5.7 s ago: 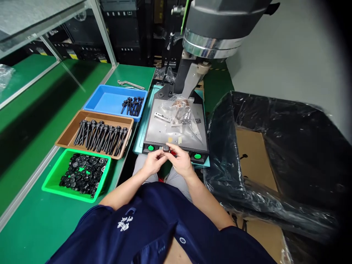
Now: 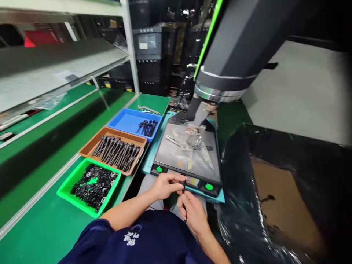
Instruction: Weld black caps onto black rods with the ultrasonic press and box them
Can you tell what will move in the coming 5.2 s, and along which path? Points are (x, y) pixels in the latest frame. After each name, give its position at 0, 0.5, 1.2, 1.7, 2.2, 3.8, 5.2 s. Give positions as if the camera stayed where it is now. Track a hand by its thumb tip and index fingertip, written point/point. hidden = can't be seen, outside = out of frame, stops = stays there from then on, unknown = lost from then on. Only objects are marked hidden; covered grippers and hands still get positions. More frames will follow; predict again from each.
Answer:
black rod with round cap: (183, 186) (192, 191) (202, 209) (203, 195) (204, 183) (197, 132) (196, 132)
clear plastic film: (191, 141) (191, 141) (192, 138) (193, 140) (196, 141) (192, 139) (195, 131)
left hand: (184, 187)/(186, 181) (191, 190)/(193, 185) (179, 144)/(174, 138) (186, 149)/(181, 144) (190, 149)/(187, 148) (183, 140)/(178, 131) (180, 135)/(175, 125)
right hand: (181, 194)/(180, 203) (194, 187)/(186, 188) (200, 189)/(195, 186) unknown

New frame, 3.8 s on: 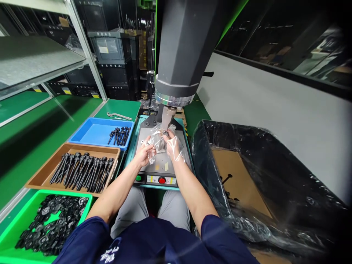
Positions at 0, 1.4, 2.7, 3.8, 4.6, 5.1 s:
clear plastic film: (163, 143) (164, 135) (164, 141) (169, 140) (168, 138) (163, 139)
left hand: (154, 145)/(150, 136) (151, 141)/(146, 131) (152, 146)/(147, 136) (169, 145)/(170, 134) (168, 144)/(169, 133) (146, 150)/(144, 143)

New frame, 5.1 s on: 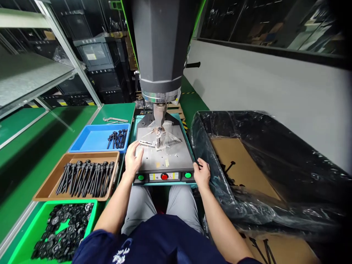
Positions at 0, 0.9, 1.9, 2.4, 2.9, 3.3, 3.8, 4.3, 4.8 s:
black rod with round cap: (159, 134) (159, 134) (159, 134) (159, 134) (159, 134) (158, 134) (158, 135) (158, 178) (161, 182)
clear plastic film: (161, 136) (161, 136) (161, 136) (159, 139) (158, 140) (155, 139) (154, 139) (159, 143) (160, 139)
left hand: (143, 150)/(141, 143) (140, 177)/(134, 169) (150, 153)/(149, 154) (155, 157)/(153, 153) (158, 155)/(156, 150) (161, 151)/(159, 145) (159, 149)/(157, 141) (155, 154)/(152, 145) (149, 169)/(145, 163)
right hand: (193, 163)/(196, 159) (189, 176)/(195, 167) (189, 176)/(194, 167) (164, 177)/(162, 175) (153, 152)/(153, 145) (161, 134)/(162, 127) (160, 130)/(160, 128) (159, 160)/(160, 162) (164, 177)/(166, 170)

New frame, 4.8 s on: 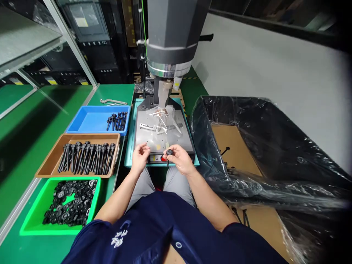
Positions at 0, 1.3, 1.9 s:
black rod with round cap: (169, 158) (151, 158) (53, 152)
left hand: (151, 150)/(147, 144) (155, 170)/(156, 172) (58, 160)/(58, 159)
right hand: (167, 157)/(169, 151) (151, 161)/(153, 147) (161, 162)/(159, 157)

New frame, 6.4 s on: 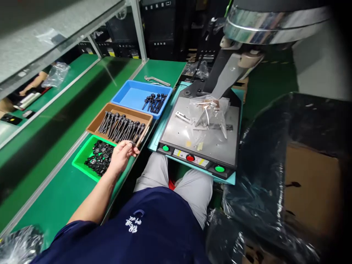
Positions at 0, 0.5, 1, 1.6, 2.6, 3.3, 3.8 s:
black rod with round cap: (130, 147) (192, 169) (189, 170) (189, 167) (198, 168) (200, 182) (197, 189)
left hand: (133, 144)/(133, 146) (189, 166)/(191, 168) (186, 168)/(192, 166) (186, 168)/(191, 162) (195, 172)/(196, 164) (199, 166)/(199, 159) (192, 115)/(189, 111)

